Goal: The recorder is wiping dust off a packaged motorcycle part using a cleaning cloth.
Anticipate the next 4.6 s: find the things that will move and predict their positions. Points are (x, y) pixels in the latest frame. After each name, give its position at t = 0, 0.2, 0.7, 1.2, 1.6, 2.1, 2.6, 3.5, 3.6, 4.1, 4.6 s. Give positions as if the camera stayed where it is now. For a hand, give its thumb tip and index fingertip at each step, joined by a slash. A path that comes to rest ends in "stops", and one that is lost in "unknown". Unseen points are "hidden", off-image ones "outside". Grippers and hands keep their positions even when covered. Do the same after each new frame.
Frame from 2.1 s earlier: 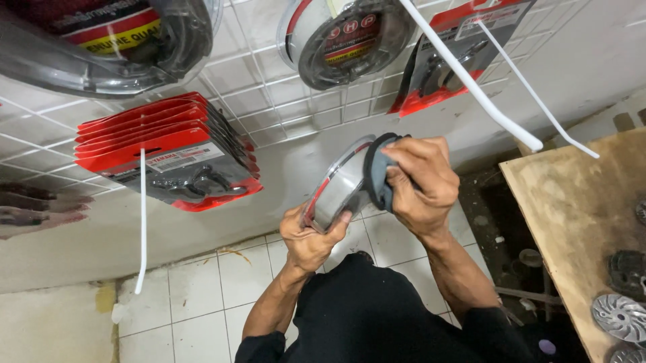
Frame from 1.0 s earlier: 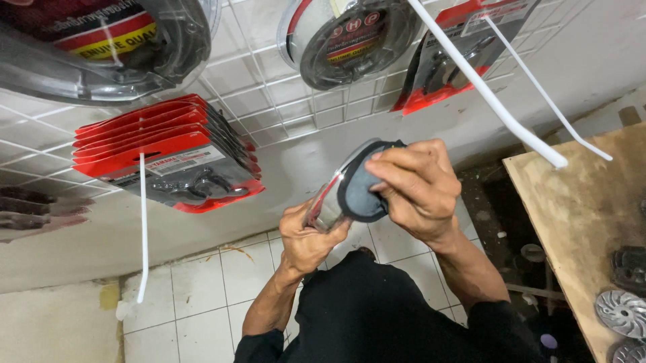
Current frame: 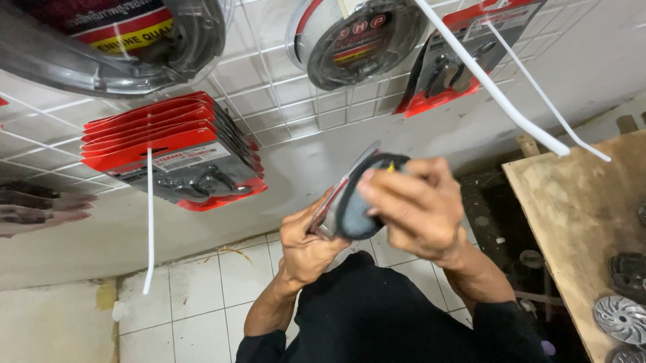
round clear plastic package of motorcycle brake shoes: (335, 202) (352, 179) (363, 173) (362, 173) (349, 188) (376, 196) (342, 207) (332, 214) (373, 174) (381, 171) (354, 199)
grey and yellow cleaning cloth: (363, 198) (352, 208) (360, 208) (365, 209) (392, 181) (424, 184) (379, 194) (364, 208) (358, 219) (359, 219) (394, 185)
left hand: (359, 233)/(340, 194) (360, 223)/(348, 188) (361, 224)/(353, 185) (364, 224)/(356, 185) (353, 221)/(337, 213) (381, 256)/(363, 191) (373, 231)/(361, 185) (375, 238)/(368, 190) (370, 236)/(363, 189) (372, 242)/(369, 192) (365, 232)/(353, 194)
right hand: (370, 203)/(360, 189) (362, 227)/(340, 211) (360, 227)/(347, 207) (351, 231)/(345, 224) (404, 156)/(389, 152) (413, 182)/(426, 155) (384, 198)/(373, 185) (364, 218)/(357, 205) (359, 239)/(344, 221) (357, 240)/(350, 225) (395, 181)/(393, 166)

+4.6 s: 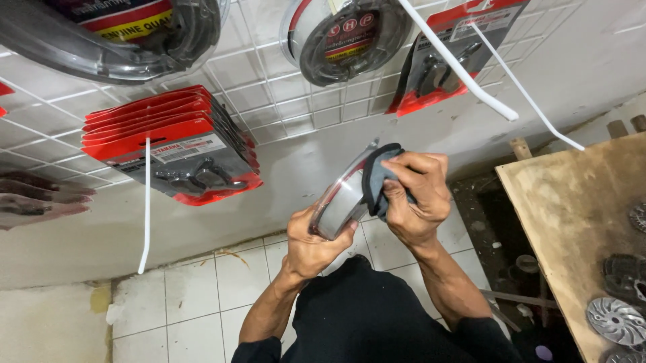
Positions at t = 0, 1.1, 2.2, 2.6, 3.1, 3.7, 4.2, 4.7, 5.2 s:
round clear plastic package of motorcycle brake shoes: (345, 196) (342, 207) (324, 216) (349, 197) (346, 190) (344, 200) (339, 206) (335, 209) (328, 206)
grey and yellow cleaning cloth: (382, 179) (372, 198) (353, 197) (391, 196) (389, 188) (383, 176) (369, 187) (365, 188) (360, 187)
left hand: (356, 227)/(344, 190) (358, 229)/(351, 191) (350, 232)/(343, 195) (369, 229)/(350, 185) (356, 226)/(347, 197) stops
right hand: (382, 176)/(380, 161) (378, 195)/(369, 198) (359, 201)/(349, 178) (389, 182)/(384, 166) (386, 171)/(396, 145) (387, 170)/(379, 162) (371, 187)/(370, 185) (382, 194)/(366, 186) (366, 207)/(355, 194)

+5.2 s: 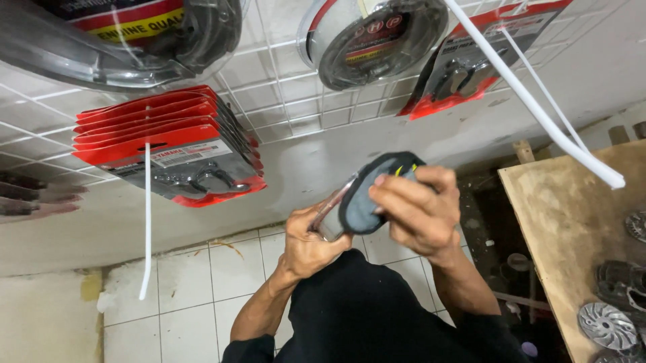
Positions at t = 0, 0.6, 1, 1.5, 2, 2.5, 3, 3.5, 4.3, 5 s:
round clear plastic package of motorcycle brake shoes: (334, 210) (338, 198) (336, 205) (344, 205) (344, 197) (330, 215) (350, 175) (343, 187) (350, 202) (333, 208)
grey and yellow cleaning cloth: (370, 193) (356, 203) (358, 205) (378, 196) (358, 208) (357, 201) (348, 204) (387, 191) (393, 187) (367, 200)
left hand: (361, 235)/(352, 196) (363, 233)/(352, 191) (364, 231)/(355, 189) (359, 231)/(353, 219) (362, 232)/(360, 193) (355, 233)/(353, 196) (363, 228)/(359, 202) (362, 222)/(343, 193) (367, 226)/(355, 224) (370, 223)/(362, 219)
right hand: (378, 214)/(365, 200) (349, 224)/(345, 209) (359, 217)/(356, 207) (379, 200)/(372, 199) (362, 237)/(343, 223) (362, 206)/(355, 189) (354, 233)/(335, 215) (381, 177)/(382, 162) (391, 198)/(373, 200) (371, 224)/(350, 215)

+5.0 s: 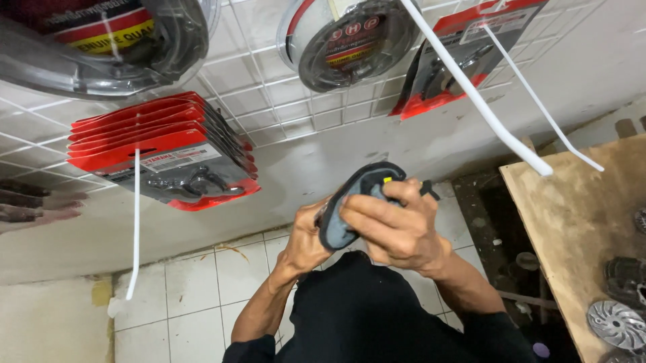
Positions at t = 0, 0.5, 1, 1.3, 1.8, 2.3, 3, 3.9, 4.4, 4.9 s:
round clear plastic package of motorcycle brake shoes: (325, 210) (328, 181) (338, 208) (336, 214) (340, 209) (340, 206) (334, 202) (336, 203) (335, 207) (328, 205)
grey and yellow cleaning cloth: (356, 202) (382, 201) (387, 211) (387, 218) (361, 215) (362, 215) (360, 212) (356, 205) (364, 200) (374, 223)
left hand: (361, 225)/(353, 221) (341, 205)/(329, 182) (291, 193)/(324, 158) (272, 231)/(311, 166) (301, 204)/(339, 181) (303, 201)/(341, 198) (295, 195)/(334, 177) (306, 204)/(335, 186) (296, 207)/(323, 169) (278, 201)/(317, 169)
right hand: (360, 225)/(340, 216) (384, 179)/(376, 187) (380, 192)/(374, 193) (384, 199)/(376, 204) (346, 227)/(345, 220) (354, 235)/(345, 219) (356, 227)/(343, 215) (359, 212)/(338, 199) (366, 205)/(349, 193) (374, 227)/(356, 214)

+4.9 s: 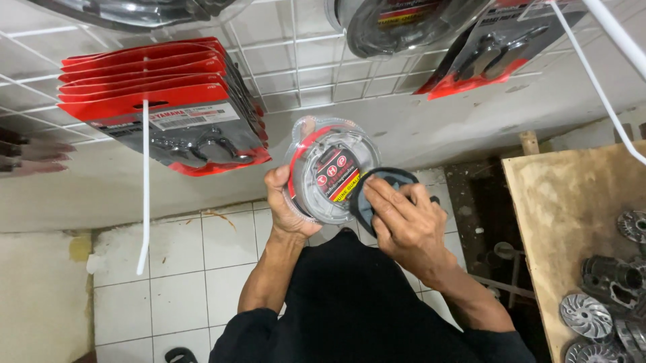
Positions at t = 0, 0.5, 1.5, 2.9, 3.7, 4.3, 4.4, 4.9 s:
round clear plastic package of motorcycle brake shoes: (332, 173) (340, 182) (340, 192) (336, 193) (341, 201) (343, 202) (348, 184) (342, 196)
grey and yellow cleaning cloth: (380, 197) (354, 208) (357, 208) (362, 214) (396, 209) (370, 201) (349, 224) (380, 200)
left hand: (277, 165)/(323, 132) (298, 182)/(334, 141) (311, 193)/(344, 172) (292, 190)/(329, 161) (286, 192)/(335, 159) (308, 188)/(352, 175) (299, 187)/(334, 177) (298, 184)/(337, 170)
right hand: (380, 201)/(361, 186) (357, 208)/(352, 207) (355, 223)/(353, 209) (355, 237)/(355, 233) (381, 226)/(379, 217) (365, 209)/(362, 201) (343, 247)/(337, 242) (376, 213)/(371, 207)

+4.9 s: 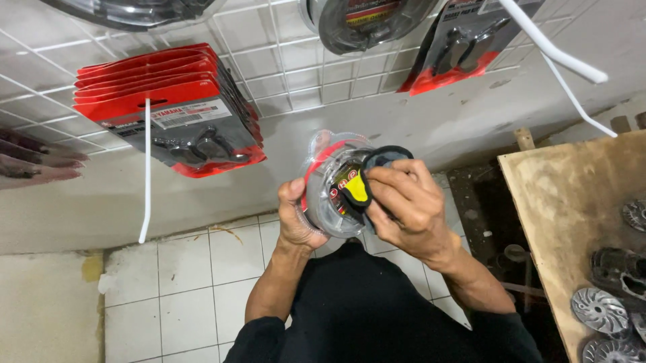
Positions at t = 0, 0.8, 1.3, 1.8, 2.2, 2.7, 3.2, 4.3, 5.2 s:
round clear plastic package of motorcycle brake shoes: (338, 186) (339, 174) (337, 182) (343, 175) (338, 181) (340, 174) (340, 168) (338, 175) (345, 168)
grey and yellow cleaning cloth: (370, 182) (351, 200) (370, 177) (359, 199) (371, 183) (366, 200) (346, 201) (385, 183) (336, 202)
left hand: (298, 176)/(332, 162) (296, 176)/(325, 170) (305, 173)/(332, 131) (297, 170)/(331, 159) (297, 173)/(329, 130) (291, 170)/(332, 149) (304, 169)/(333, 139) (294, 170)/(329, 146) (304, 170)/(330, 144)
right hand: (368, 193)/(364, 189) (346, 218)/(346, 217) (368, 185)/(364, 184) (354, 222)/(350, 219) (364, 200)/(364, 195) (354, 220)/(353, 214) (345, 209)/(331, 201) (383, 184)/(373, 173) (326, 216)/(322, 209)

